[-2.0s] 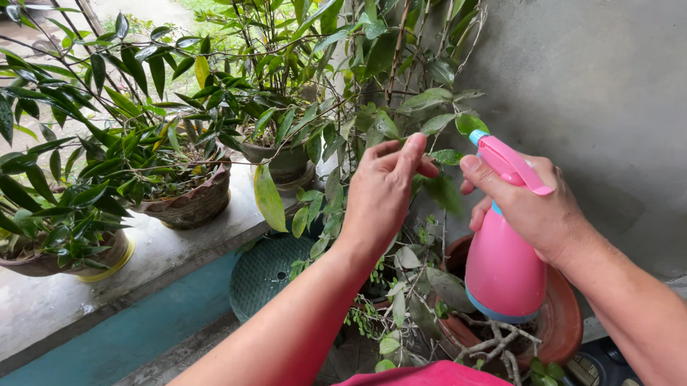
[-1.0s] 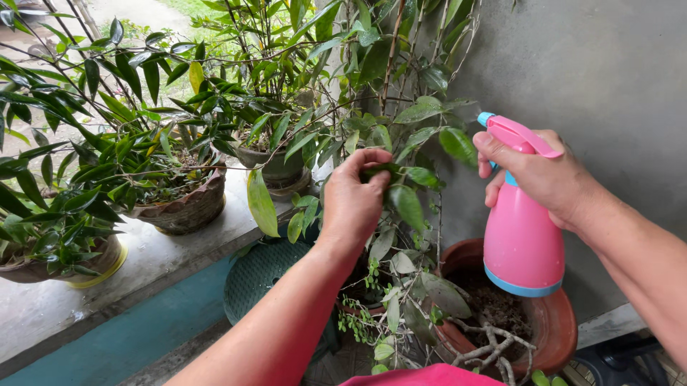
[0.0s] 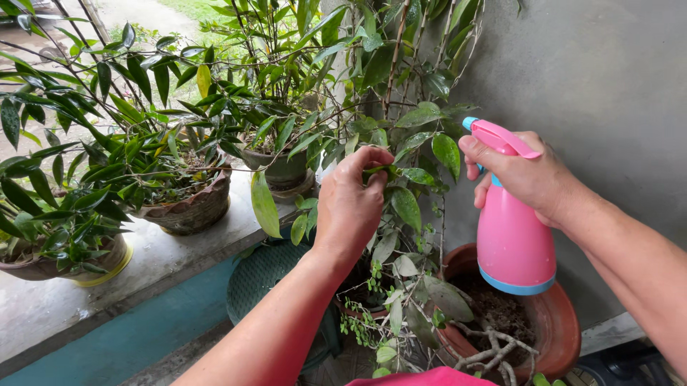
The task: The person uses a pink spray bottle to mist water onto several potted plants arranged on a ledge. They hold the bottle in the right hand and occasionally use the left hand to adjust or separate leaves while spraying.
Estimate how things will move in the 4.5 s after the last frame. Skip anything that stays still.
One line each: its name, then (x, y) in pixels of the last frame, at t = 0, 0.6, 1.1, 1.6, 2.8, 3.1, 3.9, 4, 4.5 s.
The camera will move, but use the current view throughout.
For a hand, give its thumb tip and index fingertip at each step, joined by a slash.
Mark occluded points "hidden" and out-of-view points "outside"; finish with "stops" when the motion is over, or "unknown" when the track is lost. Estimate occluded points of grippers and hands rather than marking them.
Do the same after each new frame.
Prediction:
pink spray bottle: (514, 225) (508, 223) (508, 222) (504, 211) (496, 223) (506, 202) (491, 221) (490, 229) (471, 269)
left hand: (382, 173)/(385, 159) (393, 171)/(399, 156) (392, 171)/(397, 157) (393, 170)/(398, 156) (395, 179)/(399, 165) (391, 180)/(400, 166) (386, 189)/(394, 174) (385, 192)/(391, 177) (373, 202)/(374, 180)
right hand: (463, 139)/(471, 170) (454, 142)/(467, 169) (470, 134)/(472, 153) (472, 123)/(475, 145) (457, 134)/(457, 152) (454, 114)/(460, 139) (448, 133)/(452, 153) (448, 140)/(453, 163) (440, 170)/(449, 192)

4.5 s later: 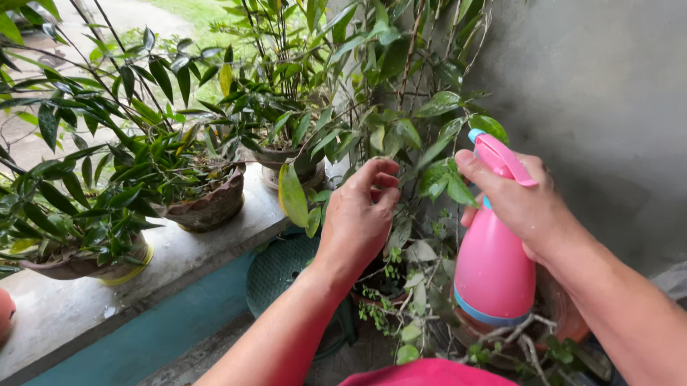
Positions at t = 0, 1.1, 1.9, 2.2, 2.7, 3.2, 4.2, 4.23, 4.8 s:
pink spray bottle: (497, 249) (394, 266) (392, 277) (395, 263) (389, 255) (409, 262) (409, 262) (408, 260) (407, 243)
left hand: (396, 189)/(396, 168) (353, 167)/(361, 147) (323, 197)/(328, 163) (321, 198)/(322, 163) (315, 203)/(315, 169) (318, 206)/(316, 170) (315, 198)/(312, 166) stops
right hand: (462, 154)/(470, 176) (381, 193)/(391, 202) (389, 209)/(393, 220) (394, 199)/(398, 217) (389, 192)/(393, 206) (392, 204)/(398, 216) (382, 207)/(391, 220) (382, 206)/(390, 217) (392, 184)/(397, 201)

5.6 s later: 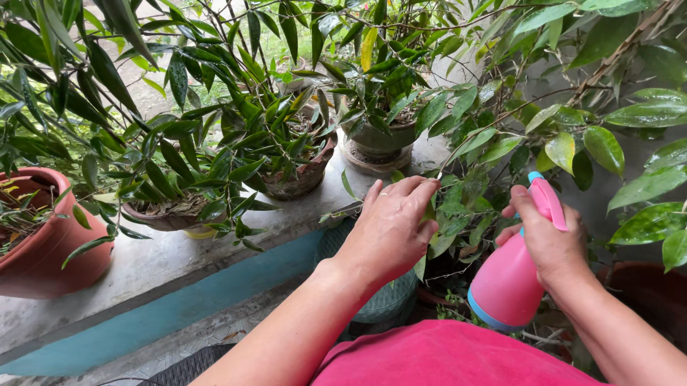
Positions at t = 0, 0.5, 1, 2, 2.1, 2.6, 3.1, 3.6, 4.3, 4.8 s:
pink spray bottle: (513, 267) (519, 271) (532, 272) (527, 312) (528, 327) outside outside outside outside outside
left hand: (433, 227)/(435, 182) (431, 227)/(433, 182) (432, 222)/(434, 177) (394, 253)/(410, 202) (383, 263)/(399, 213) (370, 322)/(388, 275) (378, 351)/(399, 303) outside/(486, 378) outside/(519, 358) outside
right hand: (516, 190)/(511, 198) (525, 194)/(519, 202) (537, 192)/(530, 206) (564, 228)/(560, 232) (568, 241)/(563, 244) (566, 321)/(557, 326) (567, 354)/(560, 358) (585, 362)/(574, 367) outside (639, 366)/(626, 368)

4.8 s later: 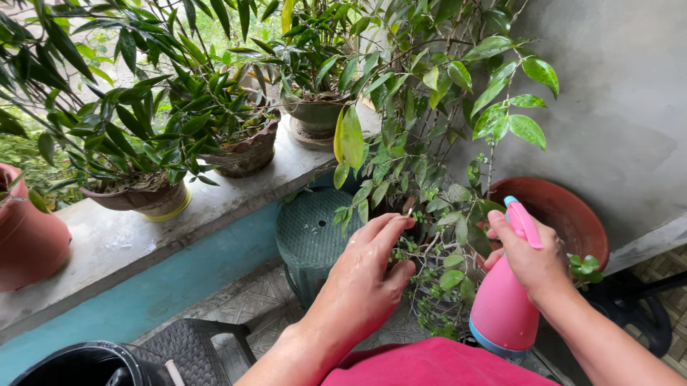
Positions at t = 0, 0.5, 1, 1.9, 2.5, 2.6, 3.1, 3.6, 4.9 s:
pink spray bottle: (508, 293) (507, 302) (503, 316) (501, 318) (418, 308) (415, 314) (448, 330) (448, 335) (567, 367)
left hand: (410, 267)/(410, 223) (409, 267)/(408, 222) (409, 264)/(409, 220) (396, 266)/(396, 223) (350, 271)/(355, 230) (343, 269)/(347, 227) (307, 270)/(313, 228) (303, 269)/(311, 230) (265, 313)/(302, 272)
right hand: (495, 217)/(494, 226) (491, 226)/(488, 239) (483, 247)/(485, 263) (490, 244)/(489, 253) (393, 246)/(401, 251) (384, 258)/(393, 259) (437, 267)/(445, 276) (431, 271)/(441, 285) (534, 287)/(534, 302)

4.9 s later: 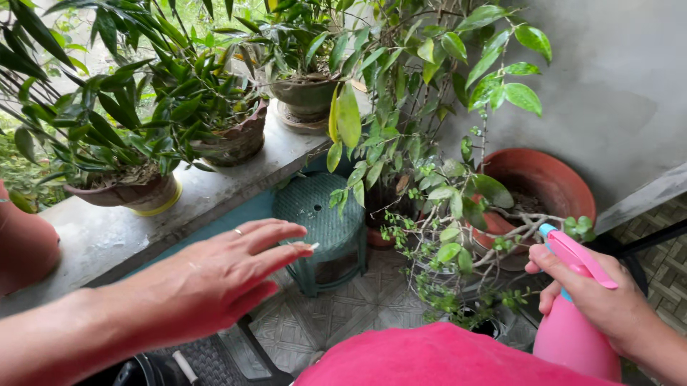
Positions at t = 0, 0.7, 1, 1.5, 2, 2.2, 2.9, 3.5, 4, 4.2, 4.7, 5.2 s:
pink spray bottle: (574, 327) (605, 315) (598, 322) (595, 319) outside outside (675, 364) (620, 318) (610, 310) (602, 316) (594, 324) (621, 301)
left hand: (276, 289)/(310, 246) (366, 314)/(385, 261) (399, 269)/(391, 220) (456, 317)/(439, 268) (486, 332)/(471, 279) (563, 329)/(554, 277) (528, 337)/(507, 285) (519, 332)/(496, 278) (524, 308)/(503, 251) (514, 295)/(497, 240) (521, 283)/(508, 229) (562, 265)/(542, 215)
right hand: (539, 253)/(539, 268) (554, 246)/(563, 269) (554, 252)/(558, 275) (559, 244)/(554, 264) outside/(685, 273) (680, 305)/(663, 310) (615, 279)/(621, 300) (568, 246)/(575, 270) (565, 240)/(568, 251) (559, 244)/(567, 268) (569, 248)/(564, 258) (572, 241)/(575, 256)

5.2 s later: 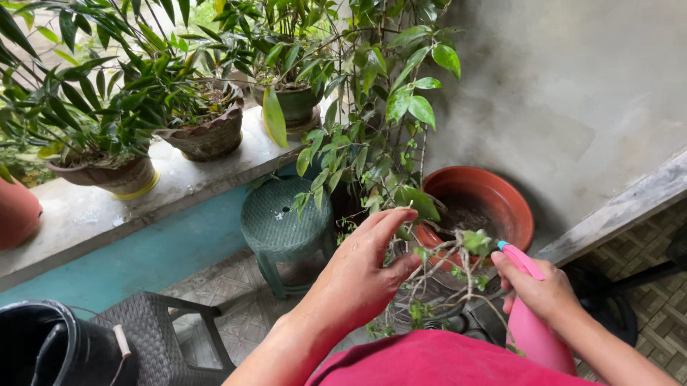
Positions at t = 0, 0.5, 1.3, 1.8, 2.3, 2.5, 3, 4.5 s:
pink spray bottle: (536, 322) (545, 318) (539, 300) (543, 301) (545, 304) (549, 304) (550, 299) (531, 297)
left hand: (419, 261)/(414, 214) (465, 268)/(449, 222) (475, 261)/(458, 215) (472, 261)/(457, 217) stops
right hand: (495, 257)/(503, 274) (497, 257)/(502, 272) (493, 246)/(509, 271) (497, 249)/(501, 246) (498, 253)/(513, 278) (503, 250)/(507, 263) (503, 245)/(511, 251) (480, 250)/(486, 265)

